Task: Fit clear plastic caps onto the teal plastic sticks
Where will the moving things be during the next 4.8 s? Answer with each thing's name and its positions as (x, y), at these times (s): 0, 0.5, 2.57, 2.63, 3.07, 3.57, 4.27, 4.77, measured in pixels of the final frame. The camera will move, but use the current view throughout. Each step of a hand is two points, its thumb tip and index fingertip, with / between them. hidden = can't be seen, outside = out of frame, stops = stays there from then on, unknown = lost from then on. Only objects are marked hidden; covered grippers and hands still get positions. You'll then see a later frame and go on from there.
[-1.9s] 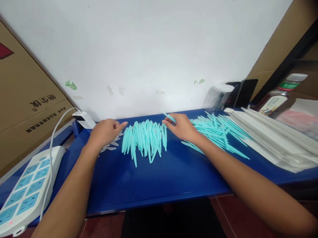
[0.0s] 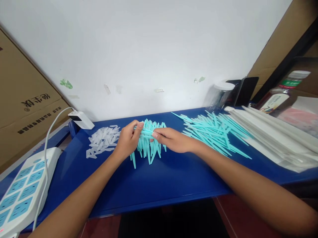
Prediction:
bunch of teal plastic sticks: (148, 134) (147, 133) (163, 115) (165, 117) (164, 131) (164, 132) hidden hidden
left hand: (143, 124)/(139, 134) (138, 121)/(128, 135) unknown
right hand: (151, 136)/(155, 144) (152, 134)/(158, 143) (164, 115)/(172, 125) (166, 117)/(173, 126) (160, 130)/(169, 143) (164, 135)/(170, 139) (192, 148)/(194, 133) (189, 141)/(193, 140)

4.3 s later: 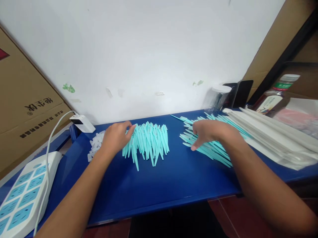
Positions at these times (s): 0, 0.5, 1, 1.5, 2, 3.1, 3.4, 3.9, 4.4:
bunch of teal plastic sticks: hidden (192, 136) (182, 114) (158, 139) (154, 136) (155, 134) (154, 133) (169, 123) (166, 132)
handful of clear plastic caps: hidden hidden hidden (150, 136) (143, 131) (144, 129) (144, 130) (130, 129) (131, 130)
left hand: (134, 126)/(130, 130) (144, 130)/(140, 137) (146, 130)/(142, 138) (152, 134)/(149, 141) (147, 127)/(146, 137) (147, 126)/(141, 140) (143, 123)/(138, 138) (126, 118)/(127, 132) (126, 117)/(127, 133)
right hand: (194, 148)/(195, 134) (190, 141)/(194, 141) (180, 119)/(183, 119) (152, 146)/(161, 151) (151, 138)/(163, 146) (150, 139)/(163, 146) (151, 137)/(163, 143) (165, 125)/(175, 129) (162, 132)/(170, 138)

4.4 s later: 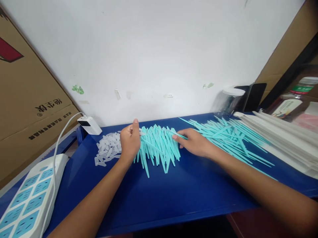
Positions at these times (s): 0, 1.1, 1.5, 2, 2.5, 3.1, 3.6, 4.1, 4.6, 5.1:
bunch of teal plastic sticks: (178, 136) (177, 135) (174, 140) (180, 156) (171, 147) (174, 127) (172, 150) (173, 145) (179, 143) (175, 135)
left hand: (136, 120)/(137, 136) (123, 128)/(119, 131) (166, 142)/(158, 152) (178, 153)/(172, 160) (166, 136)/(164, 146) (147, 122)/(148, 132) (157, 130)/(157, 137) (156, 129)/(155, 141) (135, 117)/(134, 129) (125, 132)/(118, 133)
right hand: (173, 135)/(182, 143) (168, 134)/(178, 142) (168, 145)/(172, 158) (177, 152)/(188, 181) (170, 146)/(180, 150) (174, 128)/(180, 136) (166, 150)/(176, 154) (168, 146)/(176, 149) (171, 141)/(182, 145) (172, 131)/(173, 135)

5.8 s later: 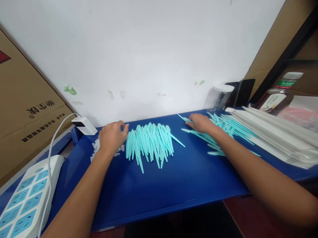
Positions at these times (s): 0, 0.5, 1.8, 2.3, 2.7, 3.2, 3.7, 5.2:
bunch of teal plastic sticks: (190, 121) (191, 120) (190, 120) (183, 115) (176, 156) (172, 123) (167, 128) (171, 129)
left hand: (127, 126)/(124, 128) (130, 125)/(127, 129) (136, 126)/(133, 132) (163, 140)/(159, 130) (175, 149)/(178, 144) (160, 133)/(162, 145) (152, 126)/(160, 130) (113, 131)/(108, 133)
right hand: (186, 122)/(191, 123) (188, 121)/(192, 122) (185, 126)/(192, 127) (178, 118)/(182, 117) (164, 145)/(163, 147) (166, 128)/(165, 127) (157, 136)/(158, 134) (162, 132)/(173, 141)

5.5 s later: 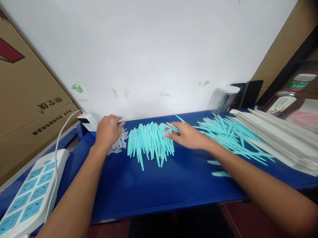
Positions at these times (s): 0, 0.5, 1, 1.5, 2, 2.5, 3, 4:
bunch of teal plastic sticks: (173, 128) (169, 141) (163, 131) (171, 118) (171, 129) (167, 141) (165, 139) (163, 135)
left hand: (127, 123)/(126, 120) (167, 142)/(170, 135) (155, 130)/(151, 132) (126, 117)/(124, 119) (117, 126)/(114, 127) (175, 146)/(172, 141) (172, 151)/(176, 156) (158, 136)/(157, 141)
right hand: (165, 136)/(168, 133) (166, 153)/(159, 145) (165, 133)/(170, 137) (173, 122)/(178, 129) (163, 127)/(176, 137) (165, 153)/(158, 119) (159, 151)/(153, 123) (166, 137)/(168, 142)

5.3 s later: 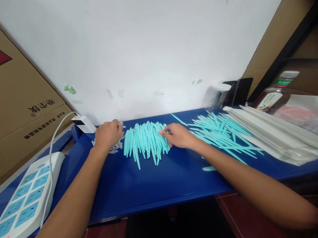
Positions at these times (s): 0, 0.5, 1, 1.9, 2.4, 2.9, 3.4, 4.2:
bunch of teal plastic sticks: hidden (192, 133) (189, 132) (162, 135) (161, 139) (168, 140) (163, 137) (159, 135)
left hand: (122, 125)/(118, 127) (111, 128)/(108, 126) (128, 126)/(126, 121) (153, 133)/(154, 135) (158, 137)/(158, 138) (158, 139)/(159, 140) (155, 134)/(155, 136) (151, 132)/(150, 134)
right hand: (160, 132)/(167, 140) (191, 137)/(197, 133) (188, 135)/(192, 136) (163, 132)/(172, 138) (166, 136)/(172, 145) (161, 133)/(162, 136) (162, 133)/(161, 134) (164, 139)/(166, 142)

